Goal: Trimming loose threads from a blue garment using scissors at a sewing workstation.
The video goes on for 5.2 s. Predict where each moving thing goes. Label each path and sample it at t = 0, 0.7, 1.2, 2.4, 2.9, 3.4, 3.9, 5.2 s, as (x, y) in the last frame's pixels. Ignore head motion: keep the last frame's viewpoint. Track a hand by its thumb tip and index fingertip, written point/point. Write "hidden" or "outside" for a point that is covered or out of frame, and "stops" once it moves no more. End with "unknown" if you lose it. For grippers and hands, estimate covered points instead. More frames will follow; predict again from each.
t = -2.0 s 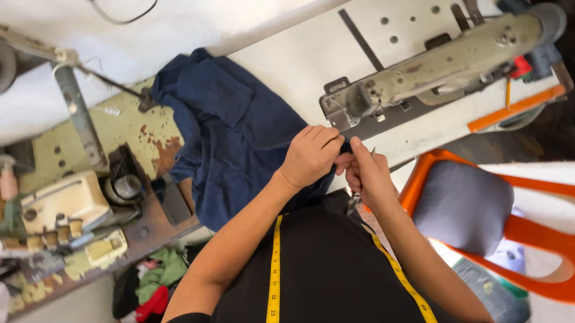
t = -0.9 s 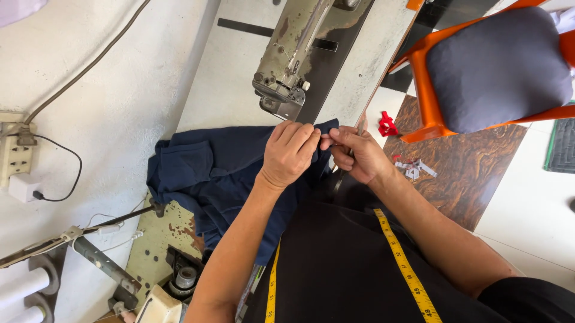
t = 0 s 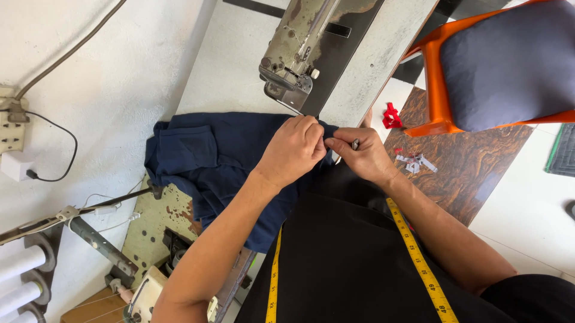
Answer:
navy blue garment: (229, 163) (223, 162) (223, 162) (207, 169) (197, 179) (195, 189) (187, 194) (189, 192)
metal scissors: (352, 149) (349, 157) (349, 153) (339, 137) (318, 160) (299, 165) (296, 163) (298, 157)
left hand: (317, 135)/(315, 138) (317, 131)/(319, 131) (296, 128)/(296, 129) (303, 142)/(299, 137) (247, 144)/(250, 141) (227, 157)/(233, 151) (239, 166)/(236, 165) (237, 170)/(238, 169)
right hand: (323, 136)/(335, 157) (337, 136)/(330, 132) (334, 133)/(332, 139) (316, 126)/(320, 137) (288, 148)/(287, 142) (270, 141)/(268, 145) (266, 146)/(269, 152) (272, 134)/(279, 147)

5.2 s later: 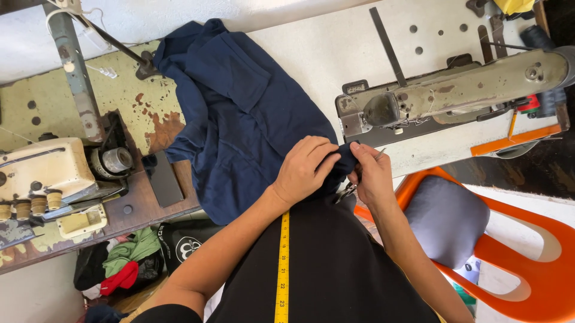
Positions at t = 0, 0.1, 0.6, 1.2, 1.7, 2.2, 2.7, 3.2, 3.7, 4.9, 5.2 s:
metal scissors: (357, 178) (357, 178) (355, 178) (355, 177) (353, 179) (353, 178) (360, 182) (350, 169) (349, 180) (378, 166) (373, 171)
left hand: (338, 153)/(336, 152) (339, 149)/(337, 148) (333, 145)/(333, 145) (324, 139)/(325, 143) (325, 140)/(324, 147) (330, 145)/(329, 156) (332, 151)/(328, 148) (317, 121)/(312, 114) (316, 150)/(317, 154) (319, 180)/(316, 183) (326, 176)/(331, 174)
right hand: (353, 144)/(348, 157) (351, 144)/(346, 158) (349, 145)/(344, 153) (351, 142)/(348, 150) (352, 144)/(348, 153) (348, 144)/(345, 153) (348, 145)/(346, 147) (327, 155)/(330, 160) (327, 154)/(330, 160) (339, 174)/(342, 173) (333, 185)/(339, 184)

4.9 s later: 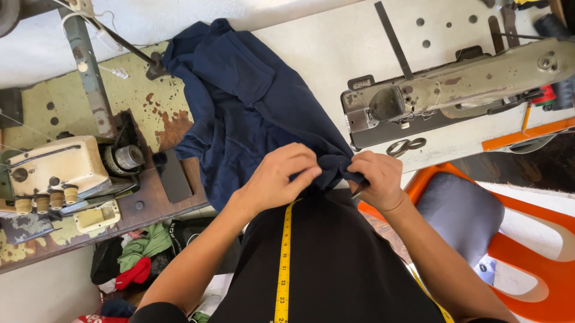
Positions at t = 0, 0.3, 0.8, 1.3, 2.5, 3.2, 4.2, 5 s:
metal scissors: (382, 160) (377, 164) (375, 160) (375, 163) (371, 184) (360, 179) hidden hidden
left hand: (322, 172)/(319, 176) (329, 168)/(333, 166) (326, 174)/(321, 177) (320, 166)/(324, 164) (320, 145)/(322, 148) (330, 151)/(331, 152) (329, 163)/(333, 156) (325, 154)/(323, 159)
right hand: (344, 168)/(346, 167) (337, 179)/(343, 177) (334, 189)/(336, 180) (342, 178)/(341, 176) (343, 156)/(344, 157) (341, 153)/(343, 162) (342, 164)/(336, 161) (340, 164)/(335, 164)

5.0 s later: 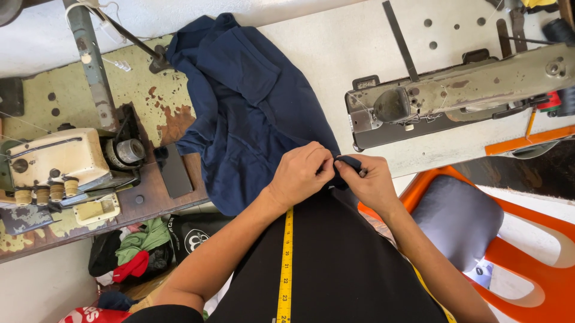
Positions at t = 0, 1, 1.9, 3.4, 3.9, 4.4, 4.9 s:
metal scissors: hidden hidden (358, 189) (374, 168) stops
right hand: (342, 164)/(338, 164) (348, 164)/(343, 161) (350, 155)/(348, 167) (340, 160)/(340, 159) (340, 164)/(340, 164) (335, 159)/(331, 153) (333, 160)/(331, 160)

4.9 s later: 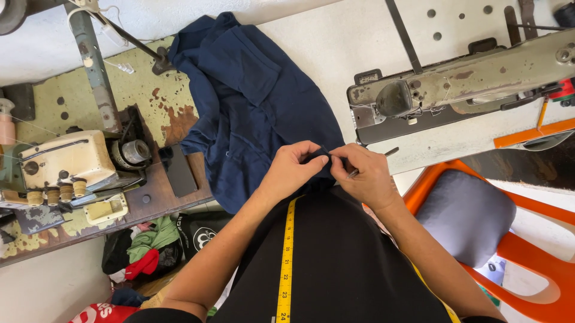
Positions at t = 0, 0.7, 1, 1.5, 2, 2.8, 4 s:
metal scissors: (373, 163) (358, 176) (360, 171) (355, 175) (347, 171) (354, 169) (351, 168)
left hand: (323, 157)/(326, 157) (323, 149)/(328, 148) (319, 151)/(327, 148) (332, 145)/(332, 145) (320, 145)/(319, 151) (329, 141)/(329, 143) (328, 142)/(326, 146)
right hand: (333, 154)/(331, 155) (336, 137)/(326, 157) (345, 141)/(339, 140) (342, 150)/(339, 143) (335, 146)/(328, 150) (340, 144)/(332, 153) (341, 137)/(334, 147)

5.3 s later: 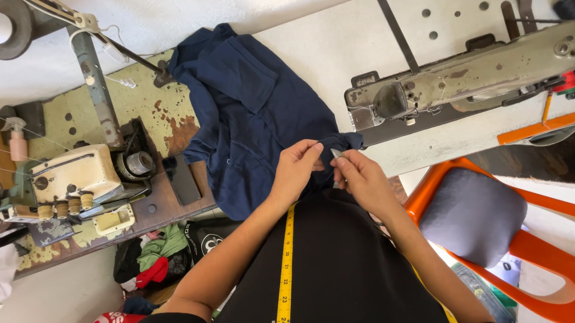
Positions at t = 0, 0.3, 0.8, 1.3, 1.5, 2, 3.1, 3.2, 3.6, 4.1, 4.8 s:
metal scissors: (345, 166) (362, 178) (360, 180) (365, 177) (360, 191) (357, 171) (362, 190) (361, 172) (363, 172) (370, 179) (386, 184)
left hand: (319, 146)/(326, 146) (323, 150)/(329, 147) (323, 145)/(329, 145) (326, 152)/(329, 156) (327, 153)/(330, 161) (325, 148)/(330, 153) (333, 148)/(334, 152) (331, 149)/(331, 155) (333, 153)/(332, 159) (342, 148)/(343, 150) (336, 157)/(337, 162)
right hand: (343, 159)/(334, 168) (336, 160)/(335, 172) (337, 158)/(335, 168) (339, 158)/(340, 167) (339, 159)/(338, 165) (336, 157)/(336, 164) (338, 157)/(338, 164) (339, 158)/(341, 161) (341, 159)/(344, 162) (345, 158)/(345, 164) (345, 163)/(350, 163)

